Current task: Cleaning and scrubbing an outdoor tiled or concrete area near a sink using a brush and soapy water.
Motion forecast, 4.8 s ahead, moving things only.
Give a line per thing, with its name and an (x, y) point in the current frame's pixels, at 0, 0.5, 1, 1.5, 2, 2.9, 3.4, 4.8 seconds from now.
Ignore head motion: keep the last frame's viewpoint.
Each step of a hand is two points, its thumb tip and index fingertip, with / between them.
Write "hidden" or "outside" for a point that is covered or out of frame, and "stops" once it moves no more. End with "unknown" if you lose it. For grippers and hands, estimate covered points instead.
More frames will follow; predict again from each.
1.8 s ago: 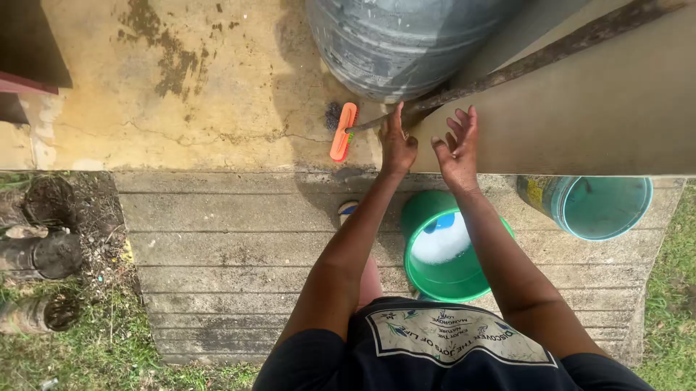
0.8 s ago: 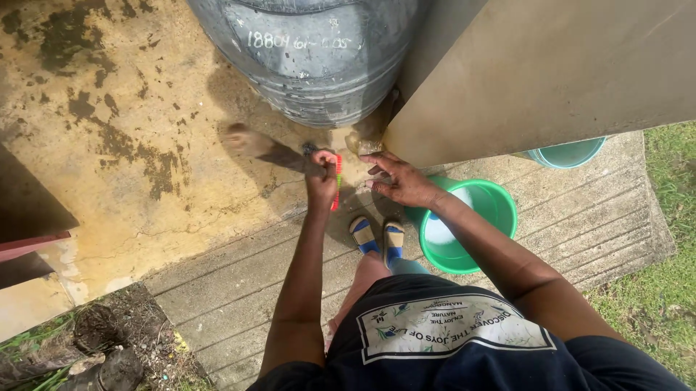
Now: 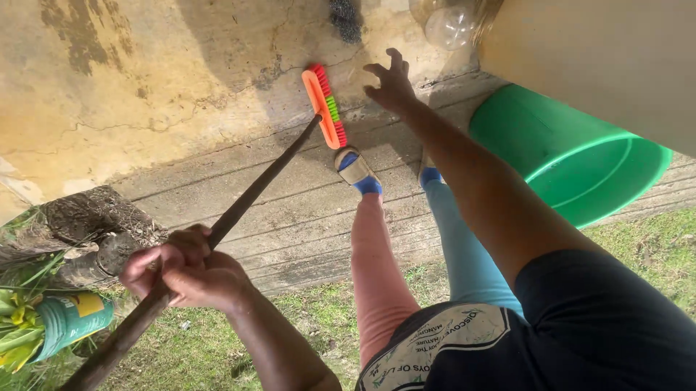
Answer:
orange scrub broom with wooden handle: (212, 239) (242, 201) (191, 258) (287, 208) (414, 322) (592, 348) (610, 347) outside
steel wool scrubber: (346, 18) (346, 26) (467, 132) outside outside outside outside hidden
left hand: (168, 253)/(164, 256) (140, 295)/(182, 295) (202, 208)/(204, 210) (329, 172)/(335, 176) (439, 267)/(454, 277) (604, 288)/(618, 289) (615, 300)/(621, 296) outside
right hand: (366, 91)/(365, 67) (342, 59)/(350, 37) (442, 152)/(447, 137) (631, 194)/(636, 193) (693, 207)/outside outside outside outside

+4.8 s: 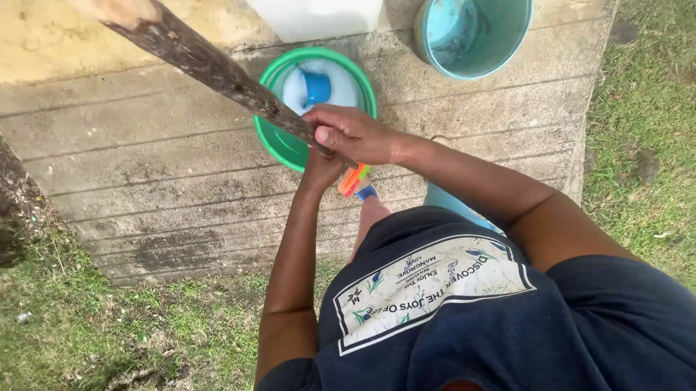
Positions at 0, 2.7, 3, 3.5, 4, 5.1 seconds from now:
orange scrub broom with wooden handle: (288, 119) hidden outside hidden hidden hidden
light blue bucket with yellow label: (472, 30) (472, 30) (472, 30) (472, 30) (479, 15) (190, 93)
right hand: (323, 147)/(304, 125) (377, 123)/(378, 122) (417, 79)/(417, 84) (442, 86)/(437, 94) (483, 77)/(476, 77) (232, 72)/(231, 56)

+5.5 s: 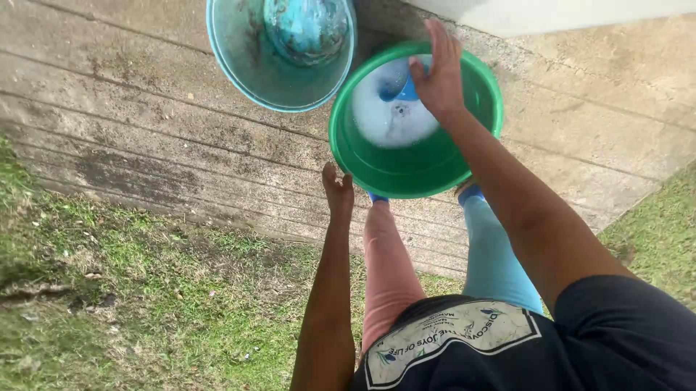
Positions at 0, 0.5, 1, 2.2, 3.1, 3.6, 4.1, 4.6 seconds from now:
green plastic basin: (415, 119) (411, 134) (595, 182) outside outside stops
left hand: (351, 170)/(329, 160) (333, 136)/(320, 133) (496, 155)/(490, 149) (607, 2)/(585, 11) (591, 30)/(554, 28) (600, 44)/(597, 38) (642, 33)/(634, 30) outside
right hand: (411, 60)/(433, 23) (467, 143)/(478, 137) (626, 188)/(631, 185) outside (650, 18)/outside (604, 15)/(598, 13) (629, 11)/outside outside

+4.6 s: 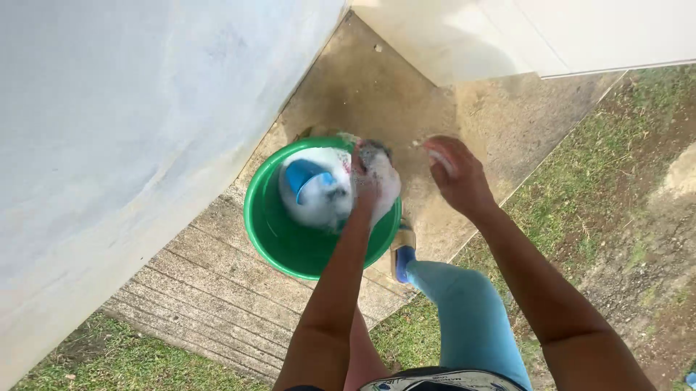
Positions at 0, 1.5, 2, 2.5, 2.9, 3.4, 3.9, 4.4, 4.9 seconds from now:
steel wool scrubber: (372, 154) hidden outside outside (474, 8) (524, 35) (476, 48) (449, 5) (469, 33)
left hand: (346, 151)/(353, 151) outside outside outside outside (564, 25)/(528, 17) (493, 54)/(469, 37) (468, 11)/(442, 2) (487, 44)/(465, 35)
right hand: (429, 157)/(423, 140) (527, 106)/(514, 94) (524, 121)/(513, 109) (525, 108)/(514, 96) (523, 113)/(512, 102) (520, 106)/(504, 104) (520, 50)/(489, 61) (485, 86)/(473, 84) (465, 137)/(455, 133)

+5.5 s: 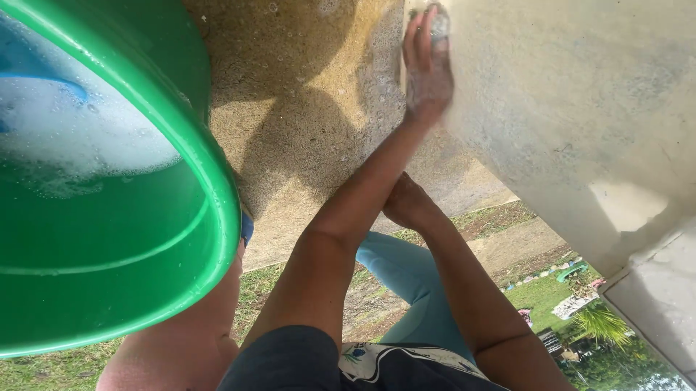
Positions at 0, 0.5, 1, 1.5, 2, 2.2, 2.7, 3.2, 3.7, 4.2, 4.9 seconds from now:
steel wool scrubber: (435, 26) (423, 18) hidden hidden hidden hidden outside outside hidden hidden (406, 50)
left hand: (441, 55)/(440, 31) (424, 29)/(414, 3) outside outside unknown
right hand: (370, 194)/(371, 168) (361, 195)/(362, 183) (387, 175)/(385, 157) (409, 137)/(410, 115) (405, 136)/(406, 122) (399, 137)/(405, 126) (391, 146)/(386, 125) (385, 164)/(387, 137) (395, 140)/(392, 124) (400, 147)/(395, 134) (396, 166)/(392, 161)

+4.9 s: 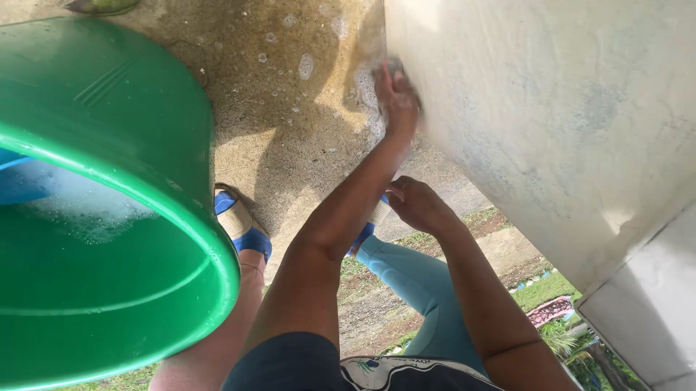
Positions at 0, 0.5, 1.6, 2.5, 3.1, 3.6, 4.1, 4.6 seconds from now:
steel wool scrubber: (396, 78) (423, 74) (251, 292) (80, 226) (80, 226) (80, 226) hidden hidden
blue plastic dipper: (20, 177) (20, 177) (20, 177) (20, 177) (85, 78) outside hidden hidden
left hand: (404, 69)/(390, 52) (437, 76)/(423, 47) (288, 319)/(242, 273) (59, 294)/(45, 272) (70, 41)/(115, 51) outside unknown
right hand: (393, 193)/(389, 187) (368, 217)/(371, 208) (327, 284)/(315, 268) (218, 337)/(227, 301) (444, 200)/(436, 204) outside/(238, 350) unknown

